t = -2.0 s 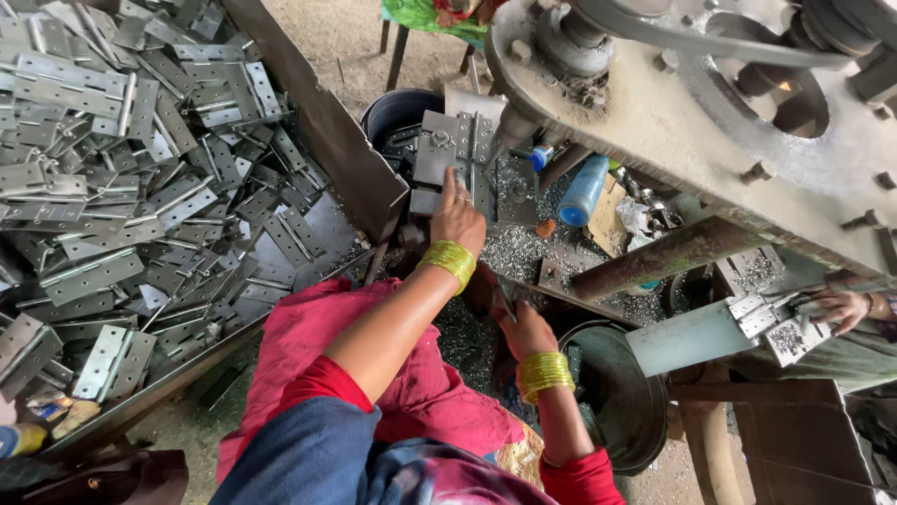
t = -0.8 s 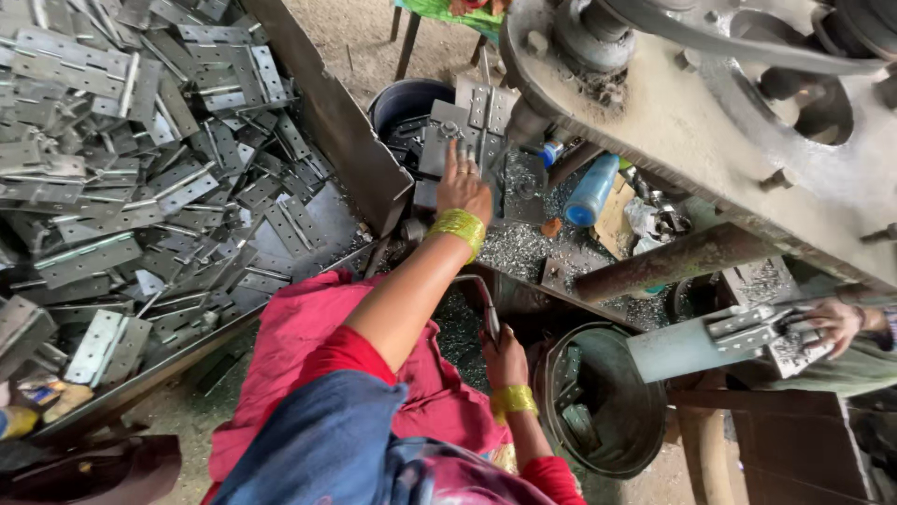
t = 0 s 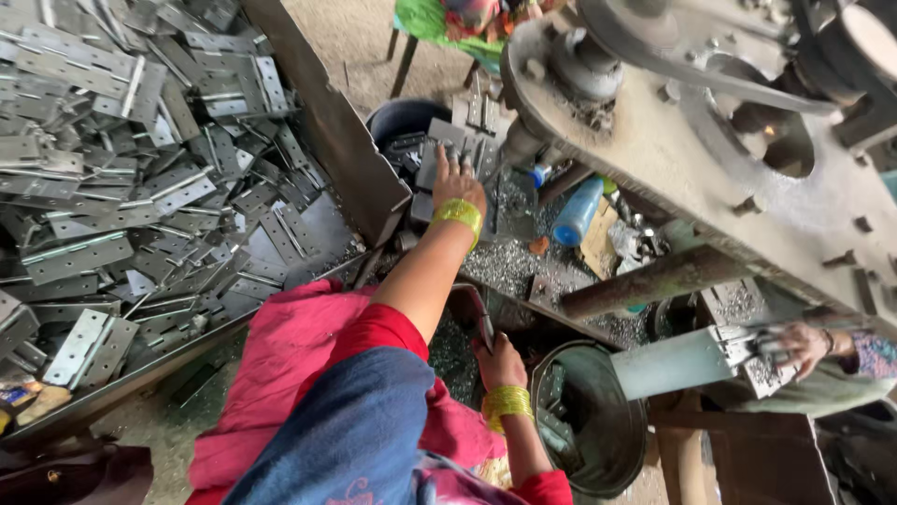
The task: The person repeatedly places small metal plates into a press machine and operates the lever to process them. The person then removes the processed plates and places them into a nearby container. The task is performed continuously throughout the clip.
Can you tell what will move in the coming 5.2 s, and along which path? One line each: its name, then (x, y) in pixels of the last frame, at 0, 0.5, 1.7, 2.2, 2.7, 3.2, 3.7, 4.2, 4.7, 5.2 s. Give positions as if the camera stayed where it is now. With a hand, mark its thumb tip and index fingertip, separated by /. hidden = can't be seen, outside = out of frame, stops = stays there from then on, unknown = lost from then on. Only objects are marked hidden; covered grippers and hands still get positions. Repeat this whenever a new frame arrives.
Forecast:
bent metal press lever: (479, 311) (489, 270) (471, 312) (475, 315) (478, 310) (480, 306) (483, 297) (495, 284) (487, 268) (479, 291)
steel hinge: hidden (471, 222) (466, 191) (470, 183) (471, 170) (474, 158) stops
steel hinge: (91, 349) (91, 349) (91, 349) (91, 349) (91, 349) (91, 349) (91, 349) (91, 349) (112, 334) (449, 218)
left hand: (472, 200)/(468, 185) (463, 230)/(472, 220) (477, 218)/(458, 202) (475, 211)/(462, 207) (477, 194)/(467, 180) (479, 193)/(472, 179) (484, 199)/(475, 181) (436, 261)/(450, 245) (125, 336)/(104, 311) (440, 207)/(439, 178)
right hand: (477, 341)/(493, 341) (514, 269)/(528, 259) (469, 342)/(485, 337) (474, 336)/(491, 332) (478, 338)/(496, 331) (479, 335)/(497, 332) (483, 331)/(497, 331) (496, 320)/(514, 321) (500, 308)/(516, 320) (482, 326)/(500, 322)

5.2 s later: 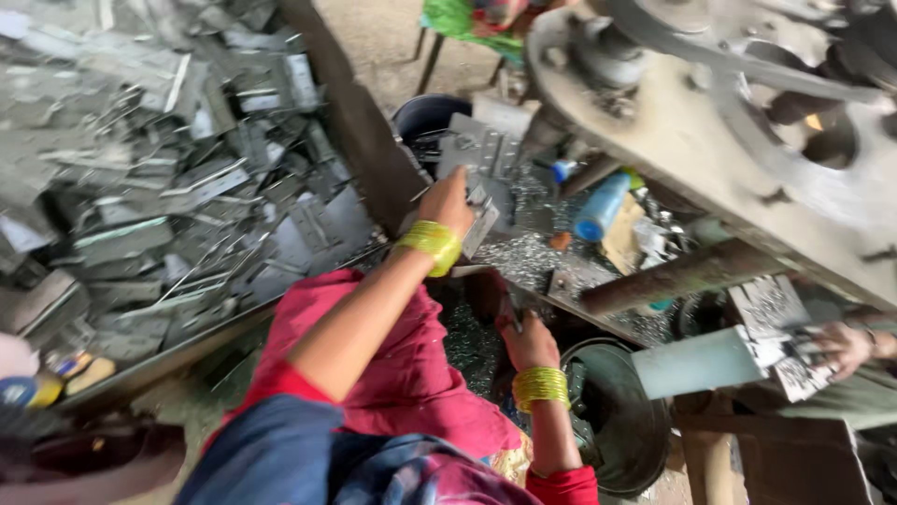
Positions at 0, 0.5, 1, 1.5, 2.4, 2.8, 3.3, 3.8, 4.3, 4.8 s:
bent metal press lever: (499, 285) (506, 293) (495, 303) (498, 303) (496, 304) (502, 288) (510, 295) (501, 290) (506, 288) (496, 307)
steel hinge: (496, 151) (496, 151) (496, 151) (502, 127) (499, 106) hidden hidden hidden hidden hidden
steel hinge: (469, 210) (489, 201) (488, 193) (491, 173) (489, 147) hidden hidden hidden hidden hidden
steel hinge: hidden hidden hidden hidden hidden (490, 209) (513, 204) (488, 214) (487, 203) (487, 190)
left hand: (462, 201)/(462, 172) (499, 230)/(484, 225) (488, 217)/(485, 198) (488, 214)/(482, 211) (496, 190)/(493, 172) (474, 241)/(479, 225) (523, 230)/(521, 217) (478, 224)/(483, 212) (481, 232)/(474, 238) (492, 216)/(483, 217)
right hand: (502, 319)/(520, 317) (500, 313)/(524, 319) (495, 337)/(505, 339) (491, 333)/(508, 336) (489, 335)/(503, 338) (497, 314)/(519, 314) (499, 315)/(517, 310) (497, 318)/(515, 317) (502, 310)/(521, 305) (496, 337)/(510, 338)

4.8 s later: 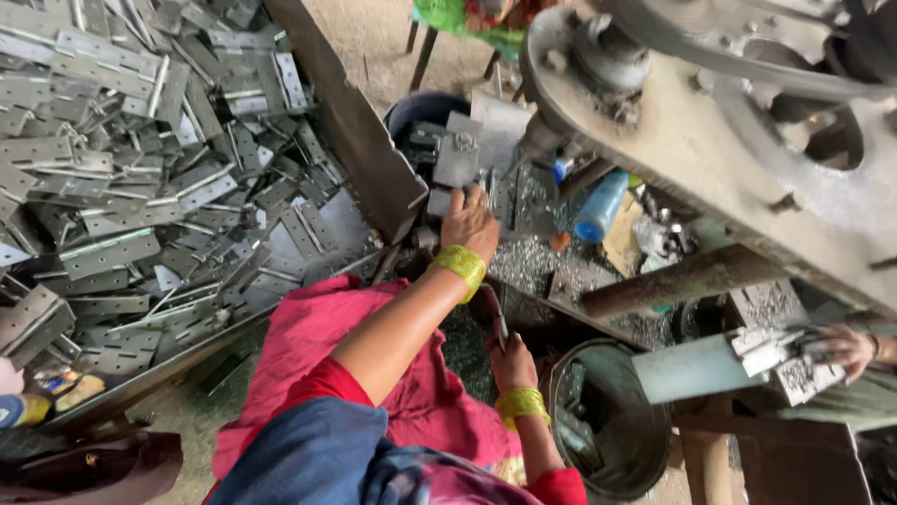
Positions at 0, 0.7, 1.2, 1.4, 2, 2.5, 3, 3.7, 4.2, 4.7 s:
bent metal press lever: (495, 309) (508, 295) (506, 297) (497, 304) (494, 265) (494, 265) (492, 263) (503, 285) (478, 308) (465, 299)
steel hinge: (485, 194) (491, 163) (494, 152) (490, 149) (498, 157) (498, 157) (498, 157) (498, 157) hidden hidden
steel hinge: (308, 229) (308, 229) (308, 229) (308, 229) (314, 232) (300, 224) (403, 148) (483, 201) (477, 188) (463, 179)
left hand: (489, 218)/(480, 218) (494, 194)/(484, 198) (495, 191)/(490, 177) (499, 191)/(494, 175) (343, 231)/(303, 217) (301, 237)/(289, 233) (397, 188)/(415, 166) (479, 234)/(478, 225) (468, 219)/(465, 207) (459, 208)/(455, 189)
right hand: (495, 339)/(509, 340) (507, 327)/(524, 327) (505, 328)/(522, 329) (492, 341)/(508, 343) (528, 294)/(543, 288) (522, 290)/(536, 288) (513, 289)/(524, 287) (500, 300)/(514, 293) (472, 347)/(483, 347) (460, 334)/(475, 333)

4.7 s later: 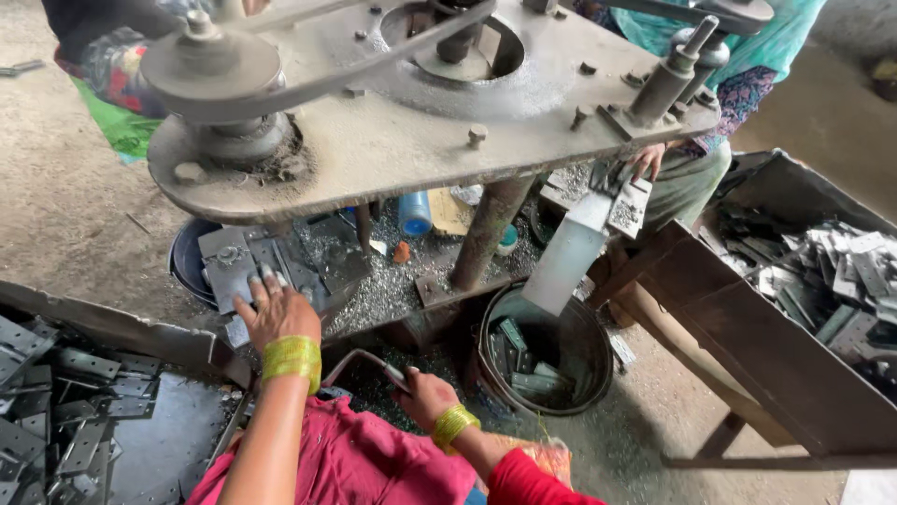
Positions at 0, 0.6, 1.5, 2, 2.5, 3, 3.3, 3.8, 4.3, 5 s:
bent metal press lever: (371, 359) (350, 325) (367, 320) (387, 348) (386, 350) (361, 325) (356, 324) (389, 314) (400, 294) (391, 326)
steel hinge: (275, 274) (291, 275) (289, 258) (284, 248) (273, 231) hidden hidden hidden hidden hidden
steel hinge: hidden hidden hidden hidden hidden (313, 300) (319, 292) (361, 304) (329, 276) (313, 272)
left hand: (299, 295)/(283, 282) (311, 307)/(299, 298) (308, 278)/(297, 268) (308, 272)/(295, 257) (298, 266)/(287, 250) (318, 309)/(308, 287) (326, 305)/(310, 296) (366, 309)/(348, 306) (338, 294)/(332, 272) (333, 290)/(318, 290)
right hand: (390, 391)/(404, 378) (368, 349)/(380, 332) (397, 347)/(403, 325) (416, 383)/(428, 362) (414, 390)/(427, 376) (378, 334)/(383, 299) (376, 320)/(382, 272) (402, 313)/(401, 295) (406, 299)/(411, 277) (405, 340)/(414, 317)

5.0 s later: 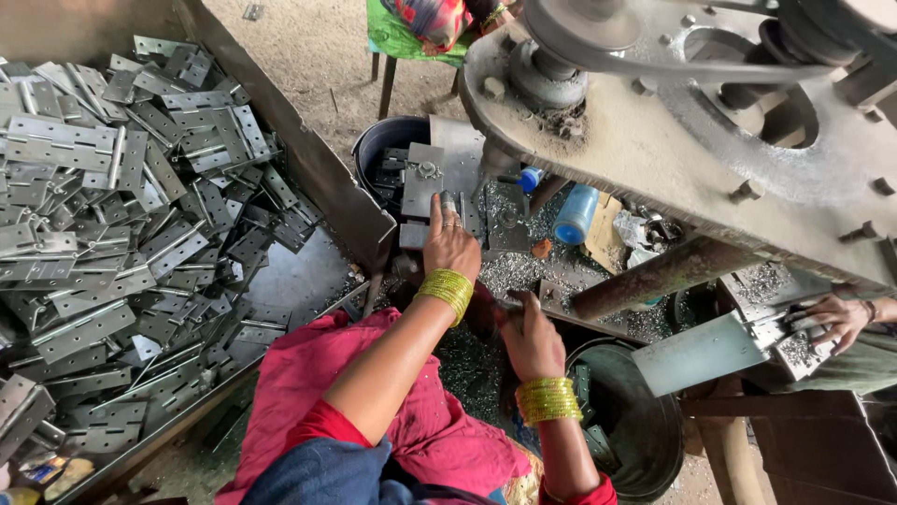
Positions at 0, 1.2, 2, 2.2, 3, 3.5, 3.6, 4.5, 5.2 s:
bent metal press lever: (493, 302) (487, 316) (502, 294) (492, 275) (496, 276) (501, 266) (501, 266) (491, 266) (496, 298)
steel hinge: (462, 217) (459, 183) hidden hidden hidden hidden hidden hidden hidden
steel hinge: hidden hidden hidden hidden (329, 243) (337, 300) (382, 318) (463, 175) (463, 175)
steel hinge: hidden hidden hidden hidden hidden hidden hidden (451, 231) (465, 218)
left hand: (469, 243)/(455, 235) (462, 221)/(459, 202) (443, 278)/(450, 247) (319, 273)/(322, 249) (332, 272)/(335, 267) (344, 309)/(332, 292) (377, 332)/(373, 305) (451, 252)/(454, 235) (473, 240)/(465, 246)
right hand: (501, 321)/(518, 307) (482, 334)/(497, 331) (526, 333)/(532, 313) (541, 302)/(543, 290) (539, 290)/(545, 283) (411, 330)/(417, 303) (413, 335)/(408, 319) (505, 292)/(518, 260) (501, 330)/(512, 304)

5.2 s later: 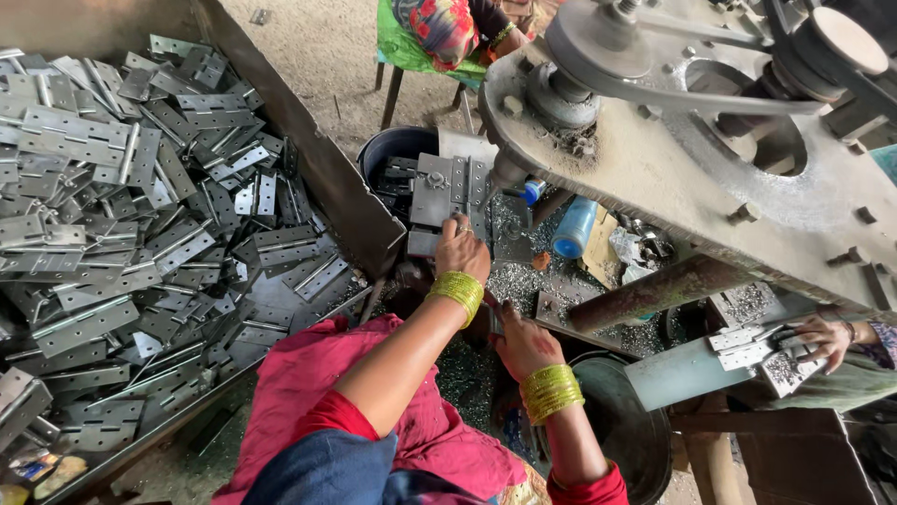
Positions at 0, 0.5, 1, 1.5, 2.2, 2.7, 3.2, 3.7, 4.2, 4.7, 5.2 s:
bent metal press lever: (492, 309) (497, 316) (497, 315) (495, 316) (481, 292) (469, 302) (481, 305) (481, 297) (474, 327) stops
steel hinge: (469, 182) (470, 171) (470, 156) (470, 143) hidden hidden hidden hidden hidden hidden hidden
steel hinge: (467, 229) (467, 216) (466, 201) (465, 184) (465, 139) hidden hidden hidden hidden hidden hidden
steel hinge: hidden hidden hidden hidden (456, 250) (453, 236) (455, 236) (460, 227) (459, 225) (462, 207) (455, 196)
left hand: (474, 250)/(466, 256) (472, 252)/(465, 246) (457, 246)/(457, 228) (466, 220)/(461, 204) (446, 273)/(453, 260) (465, 245)/(454, 232) (464, 247)/(460, 230) (465, 244)/(457, 217) (462, 251)/(454, 234) (461, 234)/(455, 230) (447, 236)/(447, 221)
right hand: (498, 341)/(509, 315) (502, 348)/(517, 349) (503, 349)/(519, 349) (501, 355)/(515, 353) (509, 306)/(530, 293) (487, 310)/(508, 301) (495, 317)/(503, 314) (497, 316)/(508, 305) (483, 362)/(496, 357) (488, 356)/(501, 356) (485, 364)/(499, 365)

